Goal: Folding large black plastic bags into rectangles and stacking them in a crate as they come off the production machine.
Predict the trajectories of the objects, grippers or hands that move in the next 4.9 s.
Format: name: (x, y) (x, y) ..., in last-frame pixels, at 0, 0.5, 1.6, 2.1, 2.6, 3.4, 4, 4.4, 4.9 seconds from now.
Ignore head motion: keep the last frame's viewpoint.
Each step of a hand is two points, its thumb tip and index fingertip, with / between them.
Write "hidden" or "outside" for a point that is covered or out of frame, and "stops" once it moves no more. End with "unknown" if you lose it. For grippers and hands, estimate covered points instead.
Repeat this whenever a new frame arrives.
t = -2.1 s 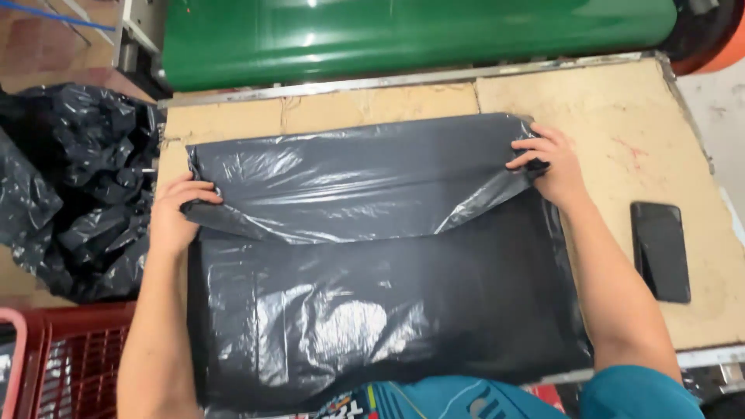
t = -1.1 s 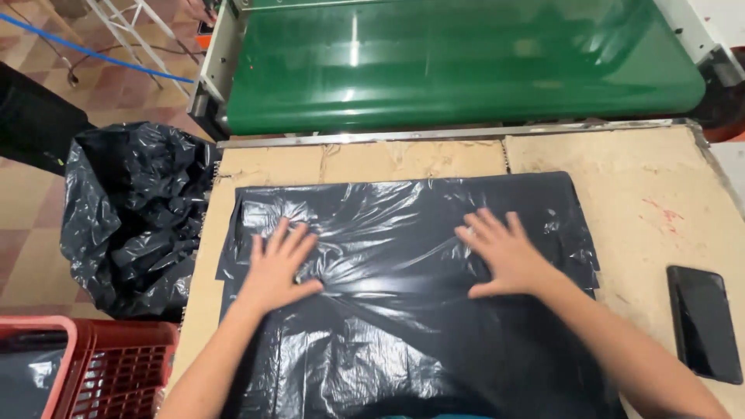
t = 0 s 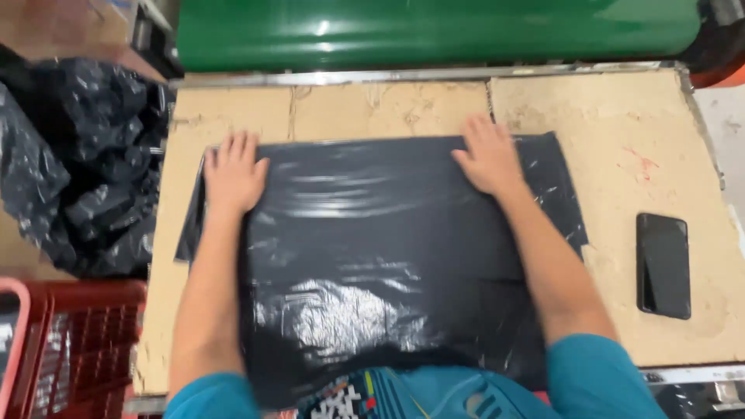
black plastic bag: (384, 256) (374, 221) (386, 284) (387, 279) (391, 274) (465, 269) (474, 278) (467, 270) (438, 309)
left hand: (265, 161)/(253, 137) (161, 114)/(154, 111) (312, 291)/(309, 262) (288, 282)/(259, 239) (289, 373)/(275, 376) (366, 268)/(356, 273) (446, 293)/(443, 252) (441, 222)/(423, 185) (418, 254)/(404, 238)
right hand: (454, 150)/(462, 122) (550, 91)/(567, 90) (435, 291)/(441, 268) (492, 238)/(515, 205) (331, 368)/(331, 322) (468, 345)/(463, 324) (428, 354)/(460, 282) (431, 345)/(458, 269) (465, 308)/(514, 265)

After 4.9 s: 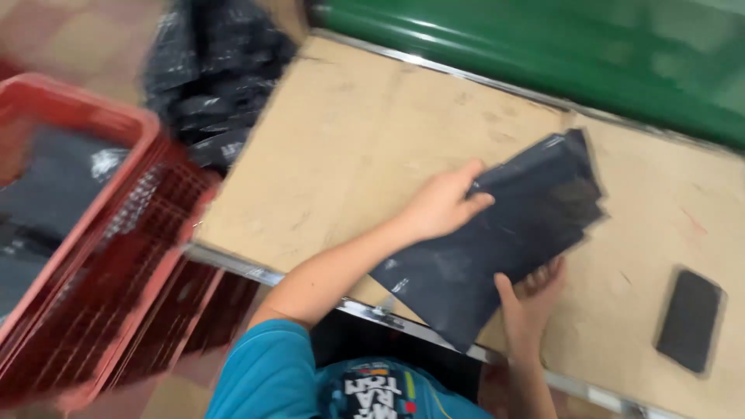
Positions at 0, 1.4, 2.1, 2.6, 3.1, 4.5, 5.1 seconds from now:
black plastic bag: (495, 239) (99, 175) stops
black plastic bag: hidden outside (492, 52) (439, 163) (497, 218) (456, 161) (455, 190)
left hand: (489, 198)/(480, 183) (28, 120)/(20, 112) (442, 82)/(446, 87) (288, 241)/(281, 233) (244, 55)/(250, 32) (265, 190)/(251, 206) (248, 232)/(228, 236)
right hand: (502, 275)/(559, 255) (449, 207)/(448, 201) (532, 253)/(529, 244) (582, 224)/(628, 209) (657, 380)/(659, 396) (589, 264)/(592, 271) (581, 361)/(589, 356)

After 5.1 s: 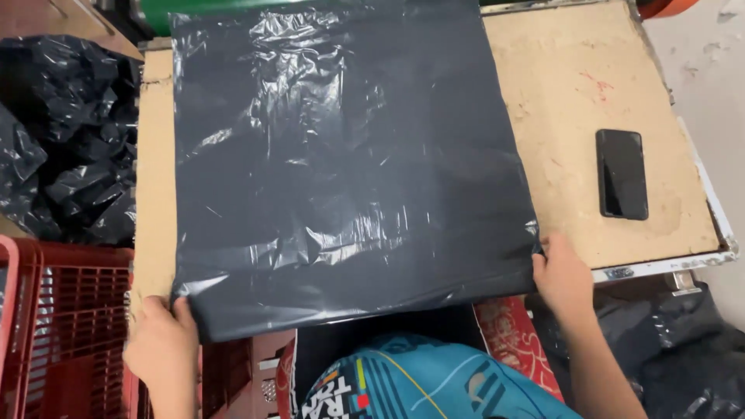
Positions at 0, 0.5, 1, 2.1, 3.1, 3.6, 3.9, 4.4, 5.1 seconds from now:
black plastic bag: (349, 169) (344, 170) (347, 171) (348, 152) (357, 190) (358, 203) (352, 182) (334, 197) (346, 207)
left hand: (181, 300)/(162, 314) (256, 217)/(219, 193) (313, 114)/(302, 90) (319, 104)/(312, 82) (244, 100)/(232, 79) (245, 122)/(239, 103) (186, 93)/(182, 89) (189, 274)/(200, 254) (362, 194)/(342, 161)
right hand: (539, 256)/(544, 248) (433, 206)/(455, 167) (357, 120)/(362, 95) (459, 7)/outside (426, 98)/(411, 94) (436, 100)/(440, 77) (468, 62)/(468, 57) (507, 221)/(494, 235) (366, 183)/(376, 150)

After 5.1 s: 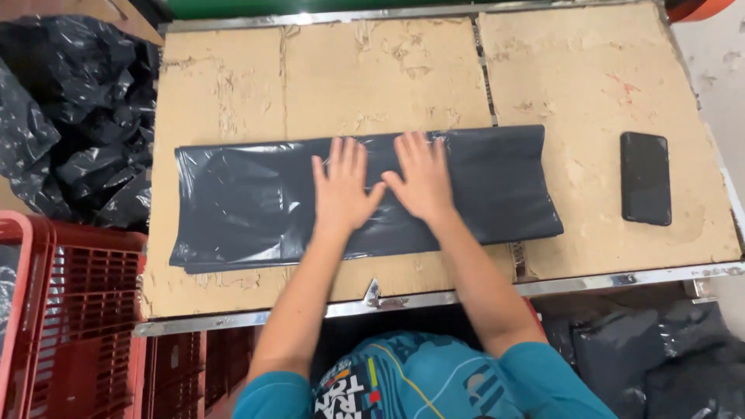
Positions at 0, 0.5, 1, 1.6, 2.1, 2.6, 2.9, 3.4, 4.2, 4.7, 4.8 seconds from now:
black plastic bag: (367, 198) (367, 196) (370, 212) (421, 190) (431, 198) (434, 188) (441, 189) (215, 192) outside outside outside
left hand: (382, 185)/(361, 149) (251, 223)/(216, 187) (271, 319)/(264, 320) (341, 209)/(342, 217) (366, 194)/(352, 206) (435, 150)/(404, 115) (433, 146)/(425, 140) (121, 261)/(85, 252) outside (5, 297)/outside (26, 293)/outside
right hand: (386, 173)/(398, 140) (502, 162)/(531, 135) (326, 307)/(324, 255) (437, 267)/(430, 251) (458, 272)/(451, 245) (397, 290)/(414, 224) (399, 290)/(410, 229) (357, 298)/(342, 246) unknown

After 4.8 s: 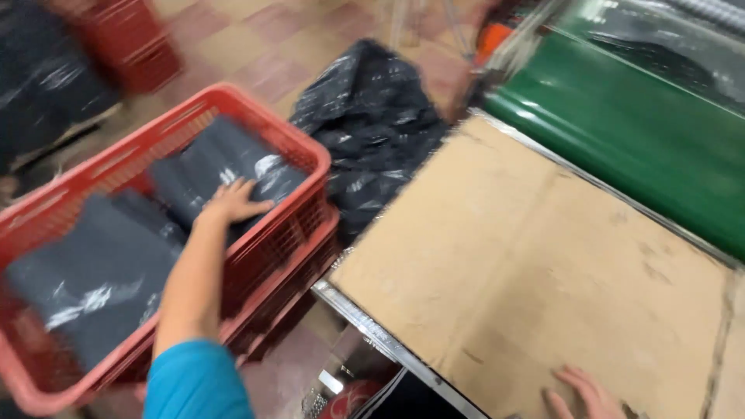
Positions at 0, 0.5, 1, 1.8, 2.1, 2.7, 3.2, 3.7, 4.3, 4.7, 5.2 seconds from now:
left hand: (274, 205)/(256, 182) (340, 171)/(336, 156) (585, 324)/(602, 307) (588, 329)/(594, 318) (586, 328)/(593, 316) (576, 325)/(586, 316) (574, 325)/(584, 317) (575, 325)/(585, 317) (574, 325)/(584, 317) (581, 327)/(587, 319) (612, 323)/(627, 309)
right hand: (551, 392)/(560, 373) (615, 410)/(624, 395) (667, 387)/(671, 376) (642, 367)/(665, 372) (650, 365)/(672, 353) (642, 365)/(662, 350) stops

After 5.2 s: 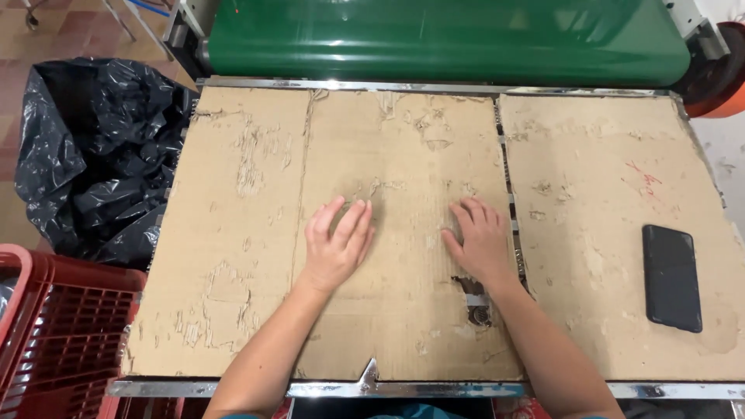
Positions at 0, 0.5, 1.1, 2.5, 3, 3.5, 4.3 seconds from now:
black plastic bag: outside outside outside (395, 323) (404, 207) (409, 200) (402, 300)
left hand: (371, 227)/(372, 208) (376, 230)/(378, 212) (384, 99)/(365, 99) (46, 409)/(20, 413) (222, 67)/(204, 7) (219, 270)/(203, 271) (263, 366)/(246, 352)
right hand: (443, 232)/(451, 207) (443, 232)/(451, 207) (444, 231)/(453, 207) (570, 316)/(556, 319) (618, 238)/(608, 224) (562, 295)/(561, 283) (549, 370)/(573, 354)

